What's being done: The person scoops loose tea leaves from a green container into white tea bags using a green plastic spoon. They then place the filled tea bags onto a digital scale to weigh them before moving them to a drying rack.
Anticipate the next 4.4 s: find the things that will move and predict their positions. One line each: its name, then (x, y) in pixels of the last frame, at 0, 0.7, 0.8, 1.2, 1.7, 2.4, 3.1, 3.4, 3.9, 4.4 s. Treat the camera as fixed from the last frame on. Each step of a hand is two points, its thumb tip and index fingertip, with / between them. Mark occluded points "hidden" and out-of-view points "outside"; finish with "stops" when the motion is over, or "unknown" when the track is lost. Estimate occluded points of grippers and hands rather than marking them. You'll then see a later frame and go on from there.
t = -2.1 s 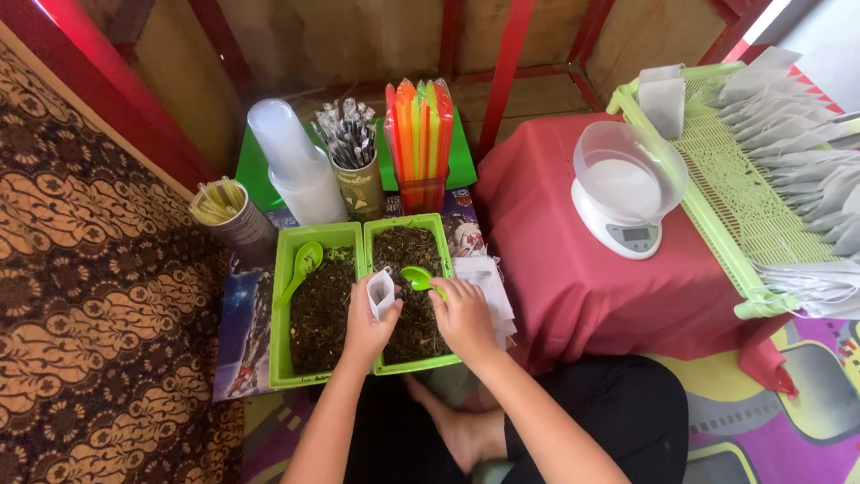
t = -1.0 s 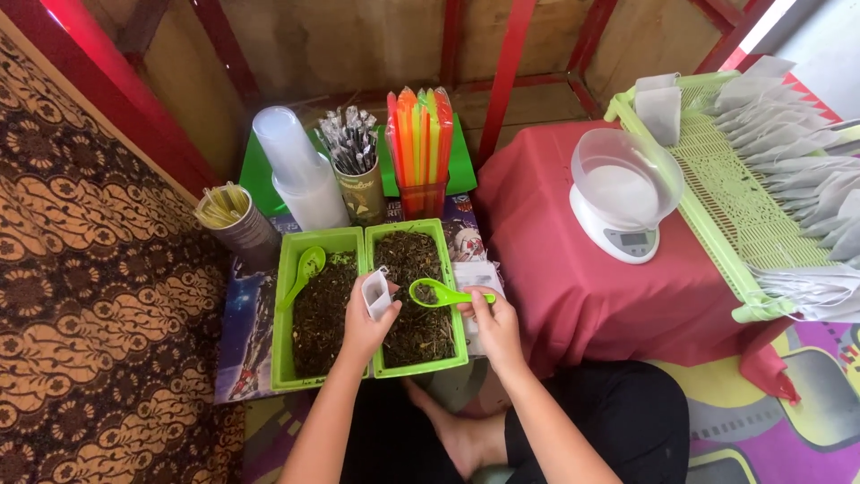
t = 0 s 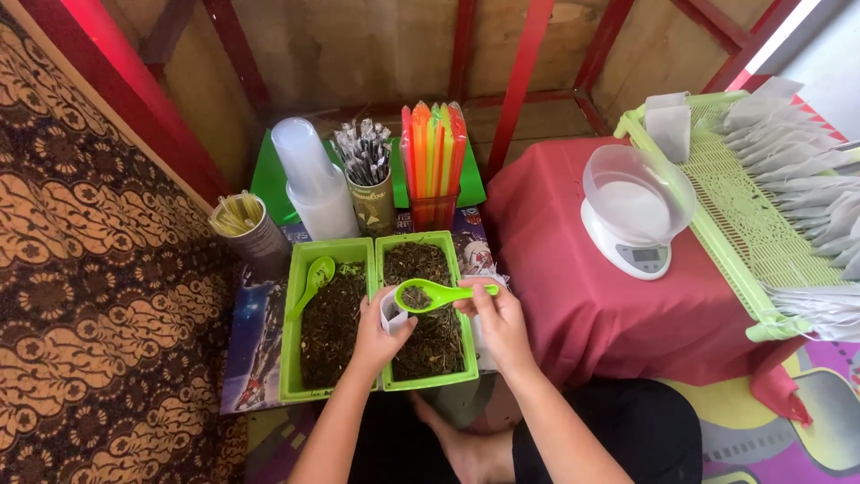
green plastic spoon: (435, 294) (413, 300) (412, 300) (419, 302) (417, 310) (443, 340) (428, 327) (441, 288) (426, 292) (415, 251)
white tea bag: (392, 313) (394, 316) (393, 316) (396, 316) (394, 313) (388, 304) (378, 302) stops
left hand: (420, 317)/(408, 290) (417, 318)/(405, 293) (417, 318)/(405, 295) (413, 319)/(406, 301) (410, 320)/(403, 302) (402, 312)/(397, 294) (384, 300)/(384, 289) (383, 300)/(383, 288) (389, 300)/(388, 290) (392, 302)/(388, 291)
right hand: (476, 284)/(459, 283) (425, 305)/(418, 298) (424, 311)/(417, 302) (432, 331)/(424, 314) (433, 342)/(422, 326) (467, 346)/(457, 336) (444, 341)/(435, 334) (458, 302)/(451, 294) (452, 310)/(433, 307) (437, 272)/(417, 261)

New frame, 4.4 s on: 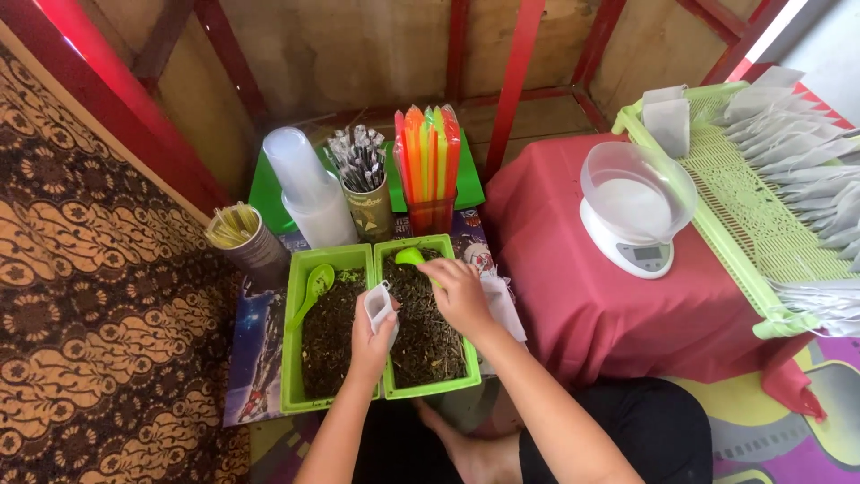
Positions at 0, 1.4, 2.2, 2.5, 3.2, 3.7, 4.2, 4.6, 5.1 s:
green plastic spoon: (414, 258) (450, 291) (421, 286) (416, 296) (418, 296) (454, 305) (453, 303) (442, 312) (440, 311)
left hand: (391, 310)/(387, 299) (400, 313)/(392, 297) (407, 318)/(394, 296) (410, 316)/(396, 291) (409, 316)/(393, 293) (409, 317)/(392, 294) (407, 315)/(390, 294) (402, 311)/(386, 292) (395, 301)/(383, 285)
right hand: (436, 279)/(416, 268) (480, 290)/(462, 287) (457, 276)/(436, 276) (443, 288)/(426, 287) (438, 328)/(420, 308) (473, 322)/(463, 305) (467, 324)/(460, 308) (453, 341)/(448, 321) (449, 343)/(444, 322)

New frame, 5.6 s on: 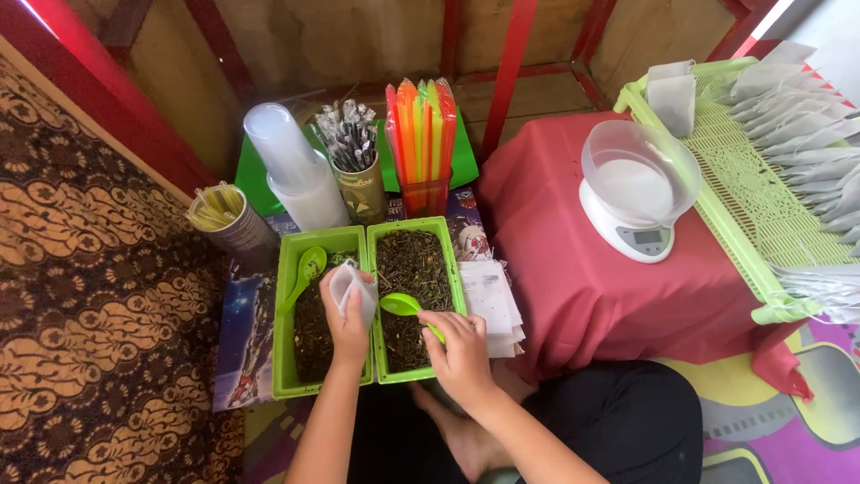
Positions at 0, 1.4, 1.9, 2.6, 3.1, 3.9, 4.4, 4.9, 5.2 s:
green plastic spoon: (408, 308) (432, 295) (446, 289) (427, 260) (413, 266) (404, 280) (440, 296) (433, 306) (442, 294)
white tea bag: (352, 292) (370, 284) (373, 283) (379, 283) (382, 289) (379, 286) (373, 280) stops
left hand: (356, 288)/(350, 271) (390, 297)/(369, 269) (392, 296)/(373, 270) (395, 295)/(381, 270) (398, 293)/(383, 271) (396, 287)/(384, 273) (386, 281)/(383, 273) (398, 289)/(375, 267) (402, 288)/(366, 260)
right hand: (426, 330)/(417, 316) (444, 307)/(437, 297) (473, 288)/(460, 282) (464, 253)/(446, 251) (435, 244)/(422, 249) (424, 315)/(407, 293) (448, 321)/(441, 307) (449, 336)/(440, 319) (456, 323)/(446, 308)

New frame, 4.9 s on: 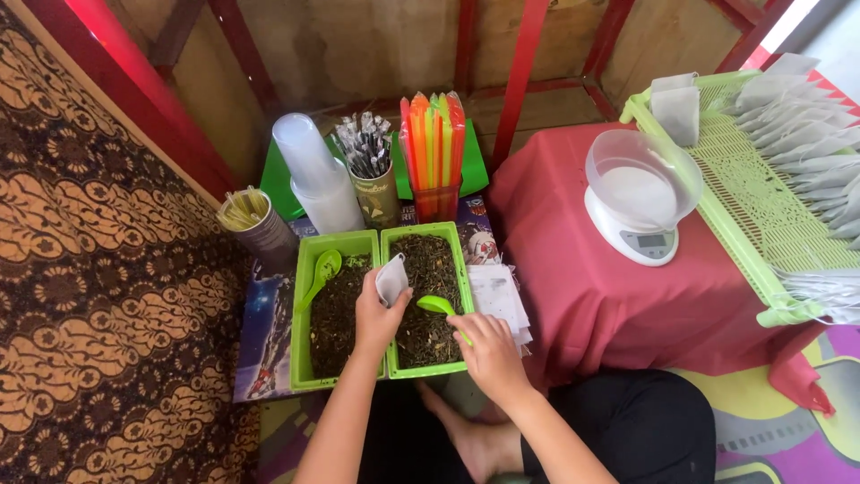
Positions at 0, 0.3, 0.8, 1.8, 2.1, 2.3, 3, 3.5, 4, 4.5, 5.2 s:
green plastic spoon: (442, 308) (450, 296) (445, 308) (423, 268) (447, 267) (453, 295) (452, 292) (442, 306) (442, 309) hidden hidden
white tea bag: (391, 281) (390, 280) (389, 281) (397, 289) (394, 285) (395, 284) (396, 287) (398, 289) (401, 286) (438, 286) (437, 296)
left hand: (409, 292)/(388, 271) (412, 289)/(379, 263) (412, 292)/(368, 260) (422, 298)/(396, 269) (404, 297)/(385, 268) (403, 295)/(388, 268) (392, 286)/(375, 263) (391, 286)/(375, 265) (393, 285)/(379, 265) (454, 314)/(439, 293) (441, 312)/(435, 290)
right hand: (457, 336)/(448, 321) (463, 324)/(454, 309) (461, 315)/(457, 306) (443, 293)/(429, 273) (469, 289)/(461, 274) (469, 302)/(466, 292) (470, 306)/(462, 296) (459, 309)/(453, 304) (465, 304)/(471, 292) (454, 306)/(456, 292) (446, 302)/(444, 292)

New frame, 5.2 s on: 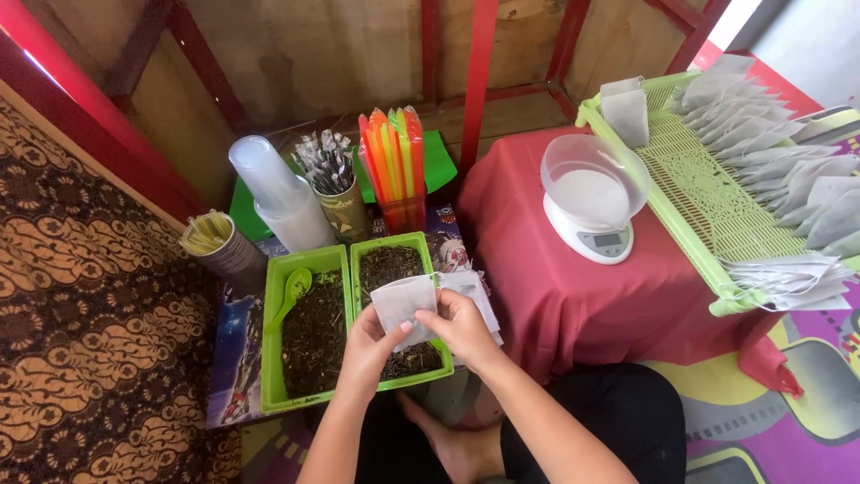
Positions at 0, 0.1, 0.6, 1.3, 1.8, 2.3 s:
white tea bag: (406, 308) (405, 308) (414, 302) (426, 317) (453, 322) (585, 159)
left hand: (410, 324)/(404, 302) (420, 332)/(410, 312) (406, 322)/(403, 307) (416, 325)/(423, 310) (441, 324)/(445, 319) (401, 345)/(405, 341)
right hand: (415, 313)/(413, 303) (416, 315)/(413, 308) (428, 312)/(430, 309) (441, 324)/(444, 285) (471, 319)/(463, 318) (608, 148)/(603, 127)

